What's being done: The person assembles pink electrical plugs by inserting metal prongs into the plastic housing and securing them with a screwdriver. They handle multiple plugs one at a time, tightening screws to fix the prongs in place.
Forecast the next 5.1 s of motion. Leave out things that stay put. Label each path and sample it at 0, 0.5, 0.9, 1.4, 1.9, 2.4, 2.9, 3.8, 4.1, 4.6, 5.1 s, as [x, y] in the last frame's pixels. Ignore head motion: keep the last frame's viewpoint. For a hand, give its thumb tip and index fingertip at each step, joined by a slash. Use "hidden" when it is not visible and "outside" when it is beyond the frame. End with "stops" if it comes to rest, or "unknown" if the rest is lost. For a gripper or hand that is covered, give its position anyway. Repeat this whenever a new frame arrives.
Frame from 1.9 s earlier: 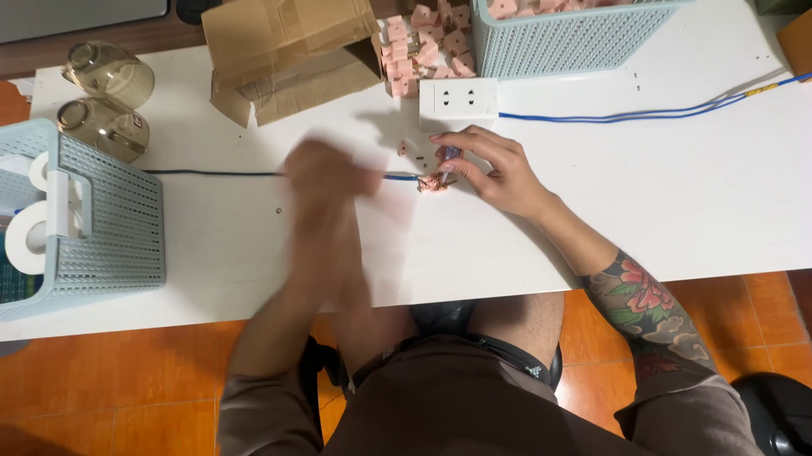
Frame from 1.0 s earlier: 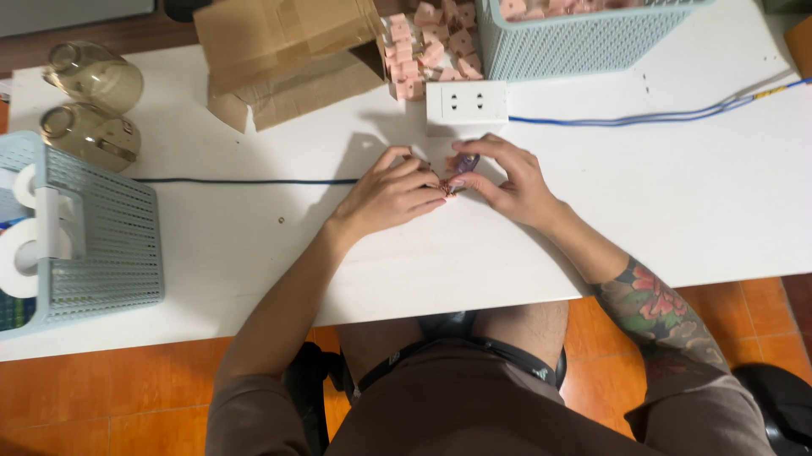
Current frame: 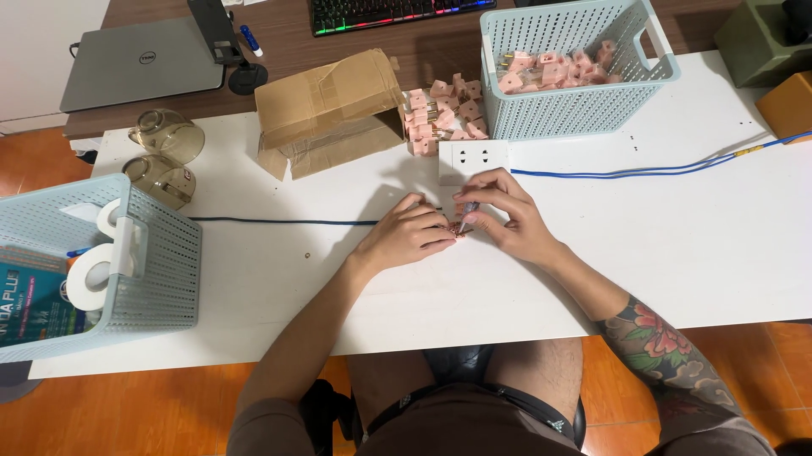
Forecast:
clear purple-handled screwdriver: [468, 213] [468, 211] [468, 210] [481, 183] [461, 191] stops
left hand: [454, 237]/[449, 238] [454, 239]/[449, 238] [454, 239]/[451, 235] [443, 224]/[434, 220] [416, 199]/[414, 196] [443, 229]/[431, 220] [447, 239]/[438, 223] stops
right hand: [468, 211]/[459, 195] [468, 212]/[458, 195] [468, 212]/[454, 190] [486, 180]/[484, 161] [485, 201]/[470, 187] [461, 216]/[463, 207] [455, 226]/[460, 217] [454, 234]/[461, 226] stops

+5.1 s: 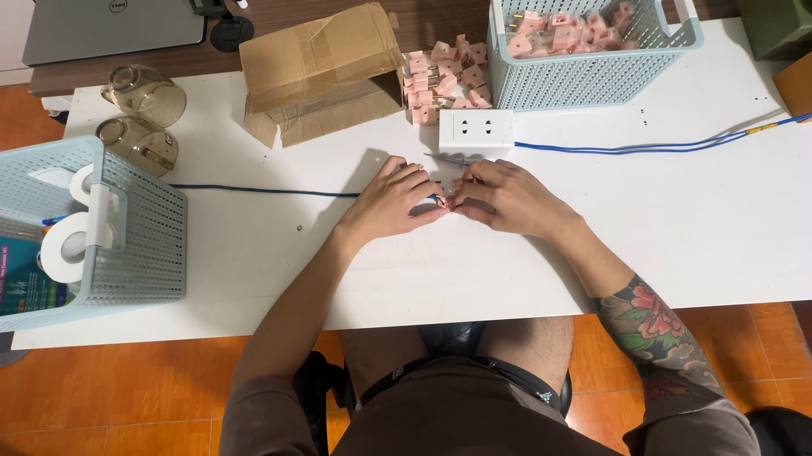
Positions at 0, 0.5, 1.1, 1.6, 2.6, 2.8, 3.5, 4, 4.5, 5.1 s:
clear purple-handled screwdriver: [458, 160] [458, 160] [458, 160] [458, 160] [458, 160] [458, 160] [474, 164] [480, 155] [484, 164] [475, 171]
left hand: [445, 212]/[437, 198] [442, 204]/[434, 197] [442, 201]/[432, 197] [436, 197]/[426, 200] [410, 175]/[396, 181] [422, 183]/[421, 172] [458, 210]/[456, 191] [458, 207]/[456, 197] [460, 207]/[459, 194] [459, 210]/[451, 197]
right hand: [455, 210]/[461, 201] [456, 209]/[462, 192] [456, 203]/[460, 190] [453, 215]/[460, 193] [464, 215]/[463, 190] [465, 215]/[462, 190] [480, 176]/[485, 160] [491, 167]/[495, 154] [499, 157]/[488, 143] [477, 173]/[465, 157]

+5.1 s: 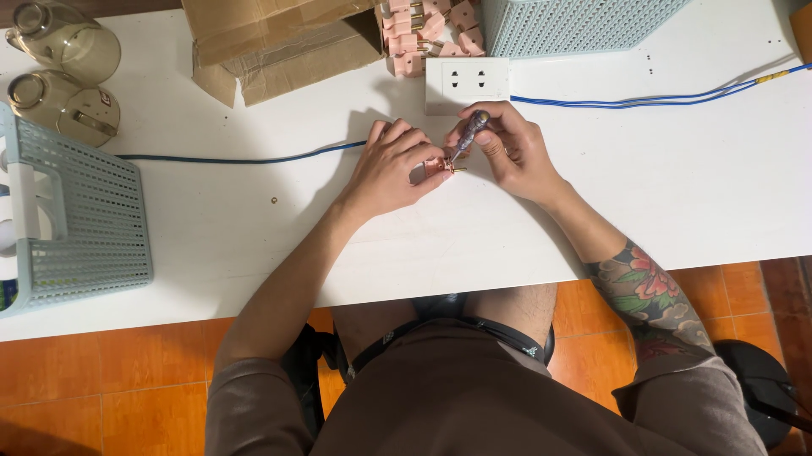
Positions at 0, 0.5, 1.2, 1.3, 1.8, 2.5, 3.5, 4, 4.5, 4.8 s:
clear purple-handled screwdriver: [469, 134] [469, 137] [474, 134] [475, 132] [469, 139] [461, 144] [467, 145] [506, 94] [461, 120] [458, 120]
pink plug body with metal prongs: [439, 165] [439, 166] [439, 165] [438, 164] [439, 165] [439, 165] [440, 165] [440, 164] [433, 149] [415, 119]
left hand: [449, 175]/[439, 159] [448, 176]/[439, 162] [448, 176]/[440, 161] [447, 174]/[439, 160] [450, 176]/[438, 162] [448, 175]/[432, 165] [448, 177]/[435, 164] [449, 179]/[446, 147] [443, 168]/[445, 140] [430, 137]/[420, 102]
right hand: [470, 134]/[456, 115] [468, 139]/[457, 119] [474, 134]/[464, 114] [478, 132]/[467, 112] [466, 141]/[460, 119] [458, 145]/[457, 120] [462, 145]/[451, 120] [499, 97]/[517, 77] [481, 130]/[480, 124] [469, 127]/[475, 121]

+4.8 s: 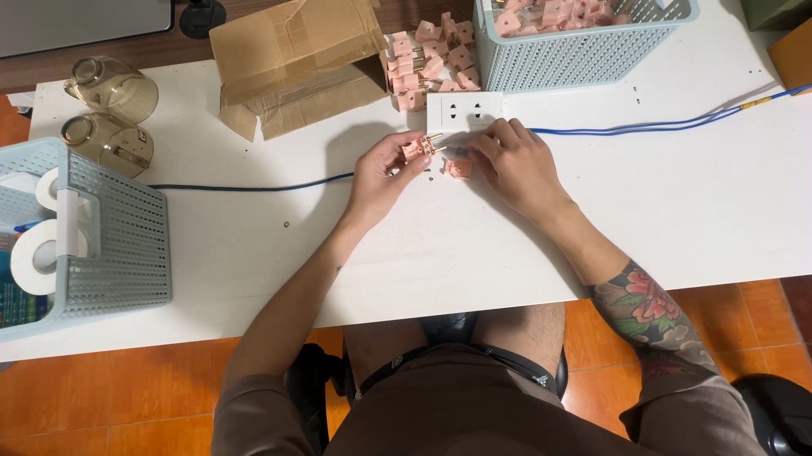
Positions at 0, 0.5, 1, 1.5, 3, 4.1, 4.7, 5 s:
pink plug body with metal prongs: [417, 148] [419, 153] [435, 176] [436, 163] [435, 171] [412, 143] [431, 162] [432, 173]
pink plug cover: [458, 167] [462, 148] [442, 173] [442, 162] [438, 171] [412, 143] [431, 163] [432, 173]
left hand: [432, 164]/[422, 133] [427, 166]/[421, 138] [450, 187]/[448, 164] [436, 175]/[437, 152] [435, 177]/[435, 151] [405, 150]/[396, 140] [432, 171]/[426, 158] [438, 179]/[434, 166]
right hand: [468, 155]/[473, 149] [463, 157]/[464, 152] [444, 173]/[434, 163] [435, 179]/[430, 148] [434, 186]/[430, 157] [431, 183]/[436, 176] [447, 170]/[449, 162] [442, 174]/[447, 163]

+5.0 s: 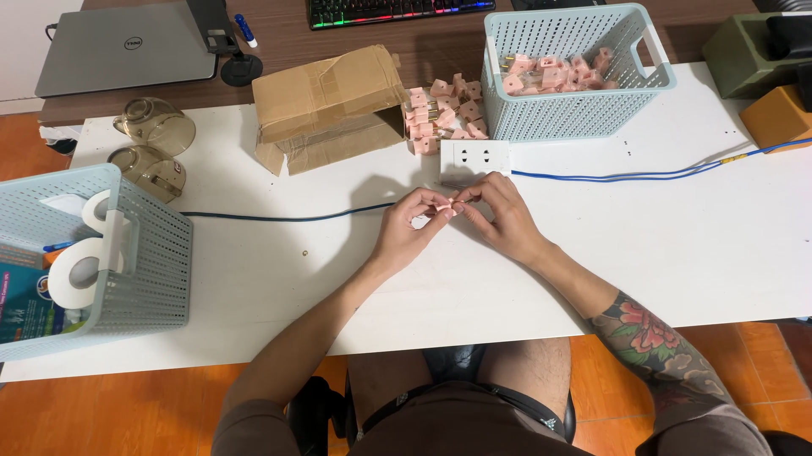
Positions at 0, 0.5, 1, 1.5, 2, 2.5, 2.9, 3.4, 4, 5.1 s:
clear purple-handled screwdriver: hidden hidden hidden [496, 193] [496, 193] [496, 193] hidden hidden hidden [475, 175]
pink plug body with metal prongs: [445, 208] [457, 199] [444, 189] [408, 165] [409, 168] [415, 169] [434, 182] [441, 186] [447, 190] [408, 164]
pink plug cover: [445, 208] [457, 199] [444, 189] [408, 165] [409, 168] [415, 169] [434, 182] [441, 186] [447, 190] [408, 164]
small metal screw: hidden hidden hidden hidden hidden hidden [448, 192] hidden hidden [409, 167]
left hand: [451, 213]/[447, 201] [450, 213]/[449, 200] [441, 205]/[446, 182] [405, 175]/[407, 159] [397, 173]/[408, 164] [408, 176]/[415, 166] [427, 188]/[432, 181] [440, 196]/[440, 190] [441, 200]/[441, 196] [398, 171]/[401, 170]
right hand: [454, 208]/[459, 199] [453, 208]/[456, 187] [442, 197]/[443, 166] [436, 204]/[437, 196] [440, 211]/[444, 205] [448, 204]/[451, 202] [452, 190]/[455, 189] [452, 194]/[460, 190] [449, 194]/[463, 182] [477, 189]/[482, 176]

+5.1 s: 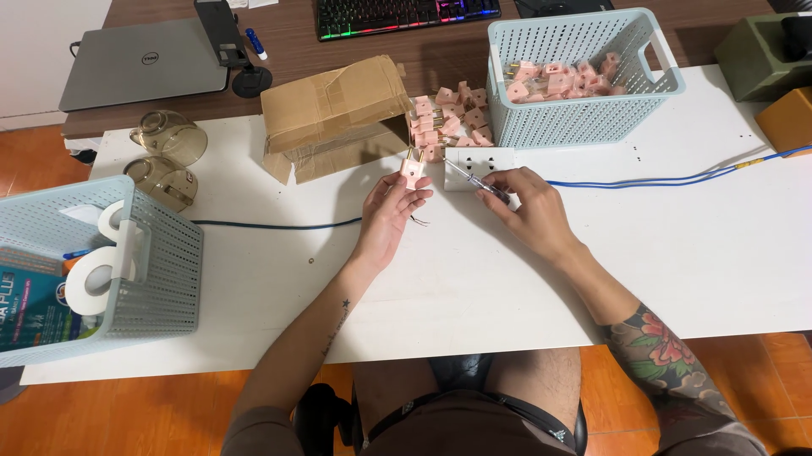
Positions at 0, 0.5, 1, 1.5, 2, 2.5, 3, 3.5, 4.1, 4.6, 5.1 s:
clear purple-handled screwdriver: [480, 182] [471, 190] [470, 193] [468, 192] [471, 196] [469, 198] stops
left hand: [403, 179]/[406, 179] [406, 180]/[409, 178] [411, 184]/[412, 179] stops
right hand: [482, 197]/[487, 184] [476, 200]/[481, 187] [475, 201]/[479, 188] [475, 199]/[480, 191] [477, 201]/[478, 192] stops

